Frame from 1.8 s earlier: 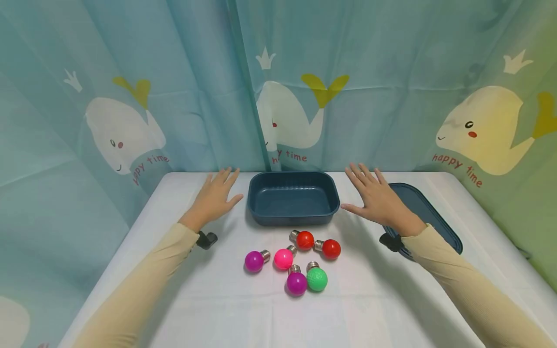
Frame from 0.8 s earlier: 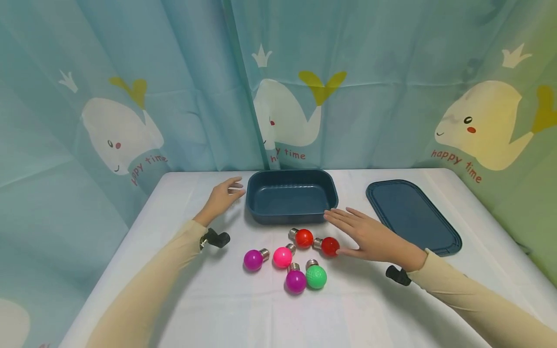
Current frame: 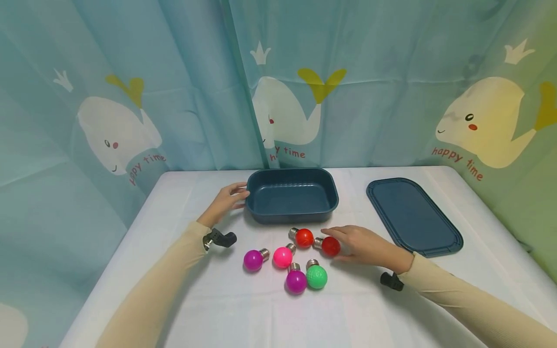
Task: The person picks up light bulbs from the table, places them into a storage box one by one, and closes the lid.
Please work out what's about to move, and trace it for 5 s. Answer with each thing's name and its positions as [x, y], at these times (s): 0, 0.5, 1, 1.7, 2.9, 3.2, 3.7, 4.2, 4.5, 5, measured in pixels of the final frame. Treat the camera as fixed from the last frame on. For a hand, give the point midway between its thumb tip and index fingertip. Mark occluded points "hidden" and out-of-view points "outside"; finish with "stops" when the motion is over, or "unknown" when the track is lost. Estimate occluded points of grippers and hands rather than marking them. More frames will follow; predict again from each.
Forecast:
red light bulb: [329, 246] [329, 246] [330, 244] [333, 242] [335, 192] [320, 178] [302, 166] [286, 168] [278, 173] [270, 180]
right hand: [328, 248] [327, 247] [328, 248] [334, 245] [336, 193] [321, 178] [303, 168] [287, 169] [279, 174] [270, 182]

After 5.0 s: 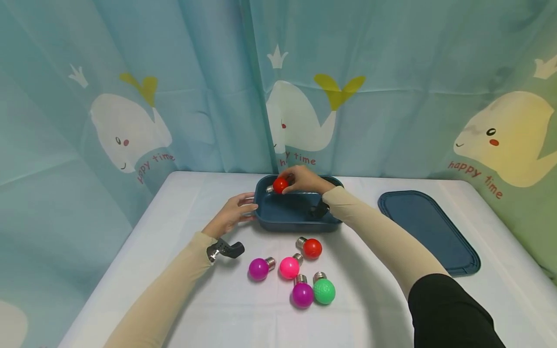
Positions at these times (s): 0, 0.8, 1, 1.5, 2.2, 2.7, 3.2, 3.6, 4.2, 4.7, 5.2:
right hand: [280, 187] [276, 194] [276, 194] [277, 193] [291, 185] [307, 206] [322, 249] [329, 272] [323, 284] stops

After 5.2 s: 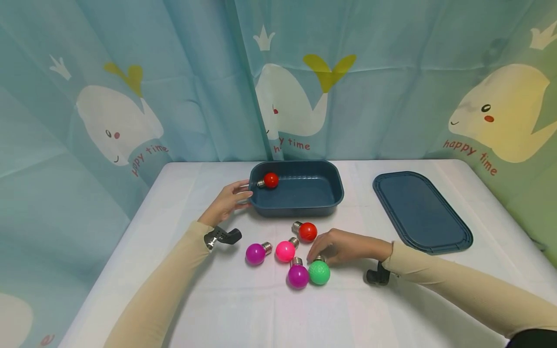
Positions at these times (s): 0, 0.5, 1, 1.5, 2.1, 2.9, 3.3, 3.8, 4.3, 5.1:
green light bulb: [319, 271] [319, 271] [321, 268] [324, 266] [337, 245] [333, 197] [315, 184] [301, 175] [292, 177] [291, 184]
right hand: [315, 267] [317, 267] [323, 264] [329, 261] [343, 241] [338, 192] [321, 179] [305, 171] [297, 174] [296, 179]

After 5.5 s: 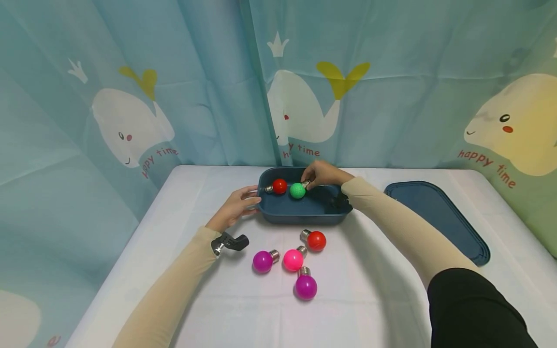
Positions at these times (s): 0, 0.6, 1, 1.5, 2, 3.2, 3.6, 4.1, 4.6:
right hand: [305, 187] [304, 188] [304, 188] [309, 188] [313, 178] [326, 191] [327, 215] [322, 252] [316, 276]

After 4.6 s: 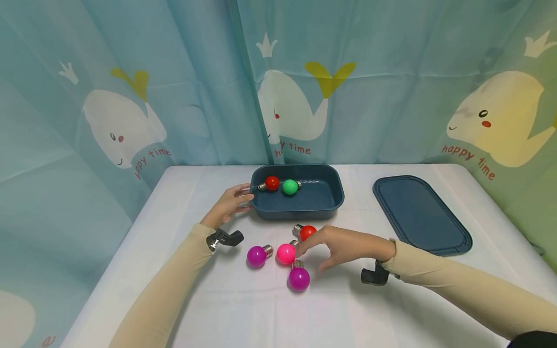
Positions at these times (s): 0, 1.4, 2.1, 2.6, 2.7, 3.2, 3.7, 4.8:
purple light bulb: [298, 277] [300, 278] [303, 277] [305, 275] [305, 275] [315, 263] [327, 234] [317, 179]
right hand: [307, 268] [299, 274] [303, 272] [308, 270] [309, 269] [321, 259] [334, 230] [323, 174]

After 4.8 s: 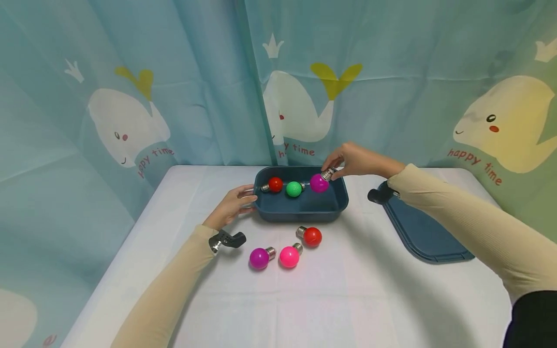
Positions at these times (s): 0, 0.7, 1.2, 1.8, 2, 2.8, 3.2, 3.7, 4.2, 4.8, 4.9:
purple light bulb: [321, 182] [314, 179] [314, 187] [317, 192] [316, 193] [305, 192] [306, 192] stops
right hand: [327, 177] [321, 174] [321, 181] [323, 186] [322, 186] [312, 188] [313, 188] [317, 181] [327, 173] [336, 173] [337, 175]

